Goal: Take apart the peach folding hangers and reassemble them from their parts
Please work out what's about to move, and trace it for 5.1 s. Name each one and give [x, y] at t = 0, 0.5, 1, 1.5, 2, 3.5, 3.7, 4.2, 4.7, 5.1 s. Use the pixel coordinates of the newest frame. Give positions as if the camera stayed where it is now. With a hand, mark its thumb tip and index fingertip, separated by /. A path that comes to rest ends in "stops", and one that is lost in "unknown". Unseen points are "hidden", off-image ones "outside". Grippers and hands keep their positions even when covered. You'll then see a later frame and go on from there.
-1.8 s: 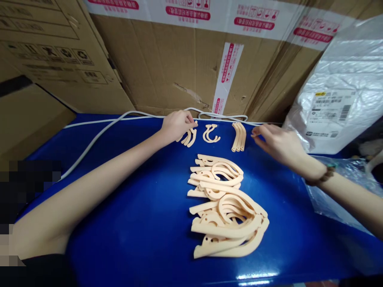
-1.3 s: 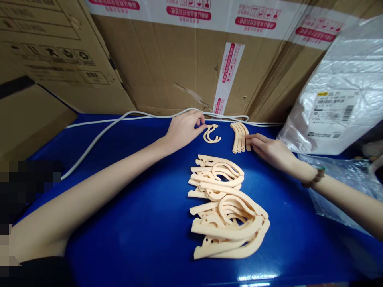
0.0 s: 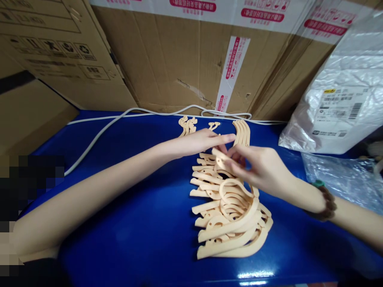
peach folding hanger: [242, 195] [257, 154] [249, 149] [277, 140] [303, 131] [228, 145] [236, 135] [236, 125] [235, 122] [233, 105]
peach curved hanger arm: hidden hidden hidden hidden hidden [258, 125] [253, 134] stops
peach hanger end piece: hidden hidden [220, 124] [209, 123] [185, 130] stops
left hand: [234, 140]/[225, 155] [232, 110]/[231, 121] [228, 95]/[223, 112] [216, 106]/[210, 118] [197, 118]/[191, 114] [225, 149]/[227, 150] [232, 141]/[235, 140] [239, 135]/[241, 130] [238, 135]/[240, 129] [243, 100]/[240, 115]
right hand: [226, 163]/[231, 163] [237, 116]/[239, 117] [234, 113]/[232, 110] [245, 109]/[241, 120] [274, 87]/[258, 91] [254, 125]/[258, 128] [252, 126]/[254, 127] [251, 130]/[248, 128] [245, 131]/[245, 128] [246, 121]/[245, 121]

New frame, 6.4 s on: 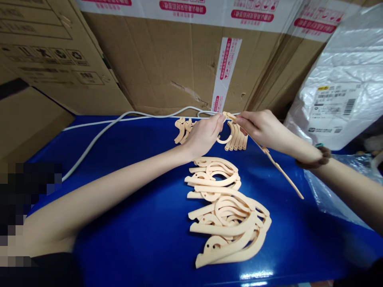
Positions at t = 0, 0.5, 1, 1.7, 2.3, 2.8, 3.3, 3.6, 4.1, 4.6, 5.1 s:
peach folding hanger: [257, 142] [265, 138] [265, 124] [224, 110] hidden hidden hidden hidden hidden hidden hidden
peach hanger hook: [225, 136] [219, 128] [221, 136] [221, 136] [221, 136] [221, 136] [221, 136] [221, 136] [216, 139] [213, 139] [214, 133]
peach hanger end piece: hidden hidden hidden [210, 121] [181, 122] [174, 129] stops
left hand: [223, 116]/[222, 128] [217, 119]/[215, 128] [224, 119]/[217, 125] [219, 103]/[221, 118] [185, 120]/[183, 115] [221, 129]/[213, 125] [219, 127]/[218, 121] [219, 129]/[218, 123] [218, 131]/[218, 127] [206, 145]/[206, 128] [213, 141]/[208, 128]
right hand: [237, 119]/[240, 129] [246, 112]/[244, 126] [273, 83]/[267, 90] [229, 115]/[229, 123] [255, 135]/[254, 134] [256, 141]/[249, 140] [255, 140]/[247, 140] [255, 140]/[247, 140] [254, 140]/[247, 140] [234, 139]/[228, 136] [216, 125]/[216, 126]

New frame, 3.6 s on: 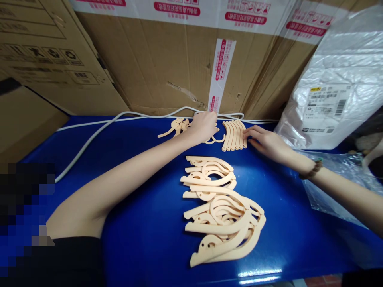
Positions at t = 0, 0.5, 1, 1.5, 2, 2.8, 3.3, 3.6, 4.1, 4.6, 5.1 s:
peach folding hanger: [217, 171] [217, 171] [217, 171] [217, 171] [217, 171] [217, 171] [236, 154] [262, 137] [266, 154] [309, 142] [250, 113]
peach hanger hook: [218, 137] [212, 139] [209, 139] [210, 133] [213, 137] [212, 134] [210, 135] stops
peach hanger end piece: hidden hidden hidden hidden hidden hidden hidden [218, 123] [202, 133] [177, 129] hidden
left hand: [215, 129]/[214, 123] [214, 131]/[214, 127] [202, 145]/[202, 128] [209, 140]/[204, 128] [211, 141]/[213, 138] [214, 135]/[215, 128] [222, 118]/[221, 131] [218, 104]/[221, 115] [214, 114]/[204, 122] [184, 120]/[176, 127] [214, 105]/[214, 129]
right hand: [251, 140]/[243, 140] [249, 140]/[243, 139] [229, 139]/[223, 136] [212, 125]/[213, 126] [237, 126]/[241, 124] [217, 159]/[217, 154] [220, 136]/[229, 142] [238, 105]/[246, 117] [225, 116]/[231, 125] [276, 101]/[259, 106] [290, 100]/[286, 103]

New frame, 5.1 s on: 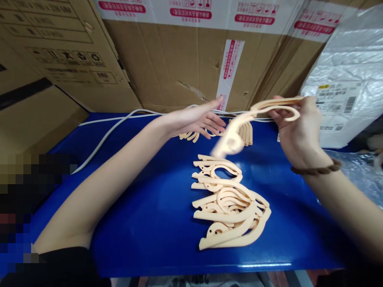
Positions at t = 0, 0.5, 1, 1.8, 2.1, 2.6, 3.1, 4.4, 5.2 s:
peach folding hanger: [257, 110] [233, 84] [229, 104] [223, 134] [233, 129] [239, 142] [239, 120] [248, 127] [265, 120]
peach curved hanger arm: hidden hidden hidden [262, 135] [255, 135] [253, 135] [252, 134] hidden [249, 133]
peach hanger hook: hidden hidden hidden hidden hidden hidden hidden [198, 88] [194, 124]
left hand: [224, 101]/[222, 125] [221, 108]/[235, 99] [230, 119]/[238, 114] [209, 135]/[220, 135] [226, 132]/[231, 132] [225, 141]/[237, 139] [240, 130]/[238, 122] [203, 97]/[198, 104] [200, 131]/[200, 117]
right hand: [297, 97]/[293, 99] [256, 111]/[275, 96] [250, 113]/[248, 109] [256, 125]/[263, 124] [253, 127]/[254, 124] [252, 136]/[251, 131] [251, 133]/[250, 129] [237, 102]/[231, 113] [250, 97]/[244, 105]

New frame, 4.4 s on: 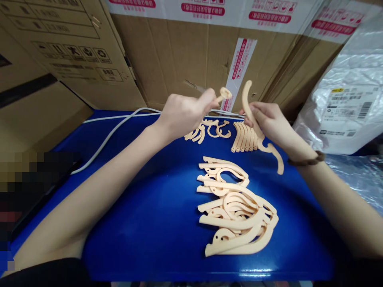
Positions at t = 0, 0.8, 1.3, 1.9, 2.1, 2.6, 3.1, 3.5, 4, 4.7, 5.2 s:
peach folding hanger: [257, 132] [277, 126] [284, 151] [280, 154] [280, 157] [277, 159] [287, 147] [260, 96] [233, 116] hidden hidden
peach curved hanger arm: hidden hidden hidden hidden hidden hidden hidden hidden hidden [273, 129] [265, 136]
peach hanger hook: [221, 96] [204, 128] [209, 127] stops
peach hanger end piece: hidden hidden hidden hidden hidden hidden hidden hidden hidden [201, 120] [196, 128]
left hand: [213, 99]/[207, 106] [206, 132]/[206, 119] [211, 133]/[214, 120] [227, 149]/[229, 136] [233, 154]/[235, 136] [236, 154]/[234, 140] [247, 149]/[242, 139] [240, 111]/[242, 119] [231, 110]/[234, 124] [210, 108]/[209, 111] [200, 118]/[194, 121]
right hand: [248, 106]/[241, 117] [262, 101]/[255, 109] [258, 132]/[259, 134] [257, 136]/[263, 142] [253, 136]/[257, 143] [255, 140]/[255, 143] [272, 119]/[266, 121] [274, 91]/[286, 82] [243, 121]/[241, 122] [273, 131]/[271, 130] [268, 144]/[261, 143]

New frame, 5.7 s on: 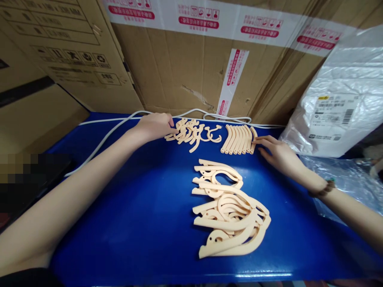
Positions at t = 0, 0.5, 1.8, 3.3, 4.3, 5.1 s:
peach hanger hook: [203, 134] [203, 134] [203, 134] [209, 135] [206, 137] [211, 140]
peach hanger end piece: [196, 138] [196, 138] [192, 128] hidden hidden hidden
left hand: [177, 132]/[172, 129] [175, 125]/[173, 126] [193, 133]/[197, 120] [208, 139]/[209, 140] [208, 142]/[208, 138] [212, 141]/[209, 138]
right hand: [260, 149]/[251, 143] [258, 146]/[250, 139] [256, 149]/[249, 140] [217, 138]/[216, 136] [219, 129]/[217, 128] [221, 134]/[217, 129]

